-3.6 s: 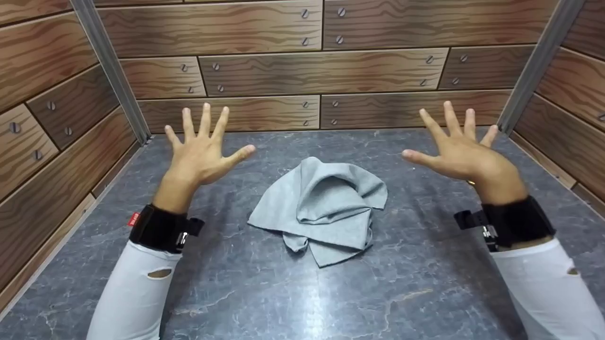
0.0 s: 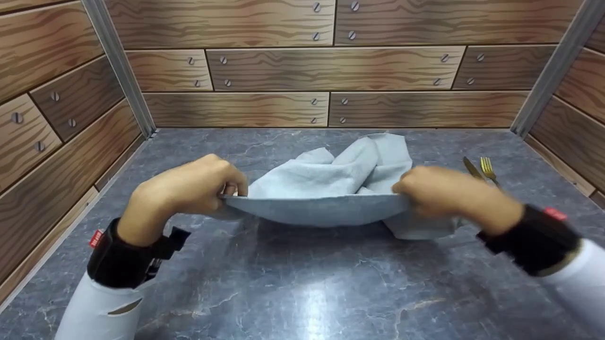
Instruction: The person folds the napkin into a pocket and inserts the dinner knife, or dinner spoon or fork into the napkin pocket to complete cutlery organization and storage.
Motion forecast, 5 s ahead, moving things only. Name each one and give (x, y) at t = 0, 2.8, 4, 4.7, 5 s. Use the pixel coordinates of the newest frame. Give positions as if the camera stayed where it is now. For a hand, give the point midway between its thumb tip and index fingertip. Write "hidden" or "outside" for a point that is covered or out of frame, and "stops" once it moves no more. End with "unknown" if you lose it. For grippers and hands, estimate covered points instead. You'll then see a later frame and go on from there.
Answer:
light gray cloth napkin: (336, 189) (350, 226) (346, 245) (348, 240) (348, 240)
left hand: (250, 217) (275, 202) (271, 171) (274, 169) (274, 166)
right hand: (416, 209) (415, 203) (414, 178) (425, 176) (420, 160)

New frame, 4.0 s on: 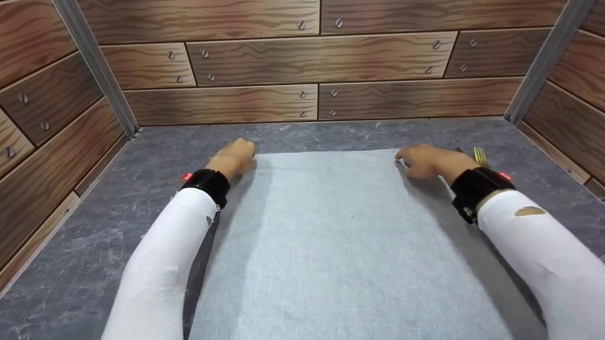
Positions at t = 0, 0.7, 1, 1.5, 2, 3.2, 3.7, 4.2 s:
light gray cloth napkin: (340, 241) (342, 236) (341, 236) (335, 213) (337, 230) (335, 212) (338, 216) (338, 218)
left hand: (261, 168) (263, 166) (264, 163) (246, 147) (248, 205) unknown
right hand: (407, 170) (418, 168) (412, 152) (422, 142) (438, 217) (443, 225) (461, 246) (421, 254)

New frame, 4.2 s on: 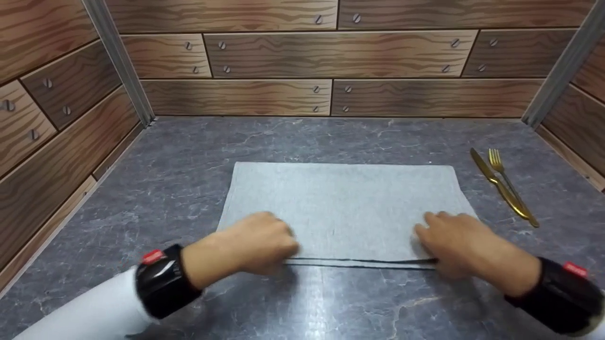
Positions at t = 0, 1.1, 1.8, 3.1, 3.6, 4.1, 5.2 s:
left hand: (294, 256) (346, 271) (322, 271) (239, 276) (237, 276) (236, 273) (236, 272)
right hand: (430, 253) (377, 274) (415, 278) unknown

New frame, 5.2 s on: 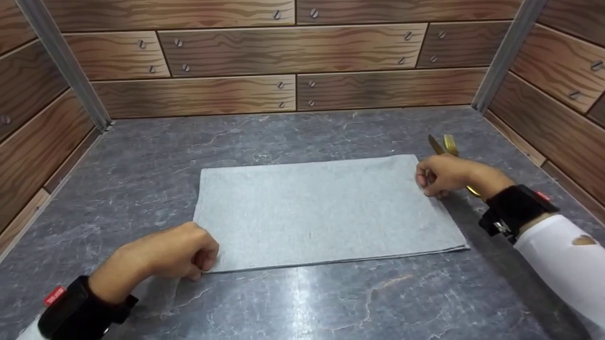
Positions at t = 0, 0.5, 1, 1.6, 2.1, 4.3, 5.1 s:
left hand: (211, 273) (199, 242) (275, 198) (308, 186) (310, 237) (312, 198) (253, 181)
right hand: (433, 195) (432, 191) (355, 178) (351, 179) (428, 253) unknown

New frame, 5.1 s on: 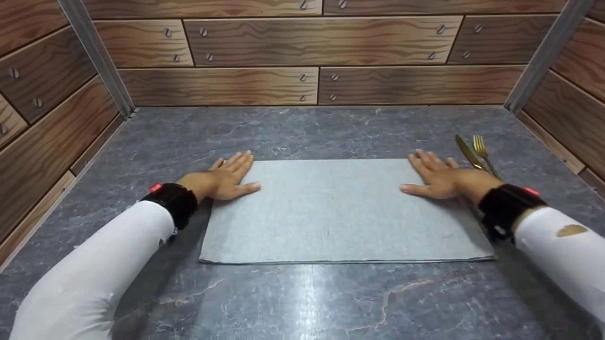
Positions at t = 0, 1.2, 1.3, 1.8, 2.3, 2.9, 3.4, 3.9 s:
light gray cloth napkin: (338, 208) (323, 213) (316, 220) (325, 219) (338, 197) (336, 196) (362, 202) (384, 199)
left hand: (270, 174) (425, 166) (434, 164) (436, 167) (474, 242) (495, 263) (534, 274) (497, 263)
right hand: (407, 175) (465, 196) (473, 211) (481, 229) (454, 168) (430, 158) (463, 161) unknown

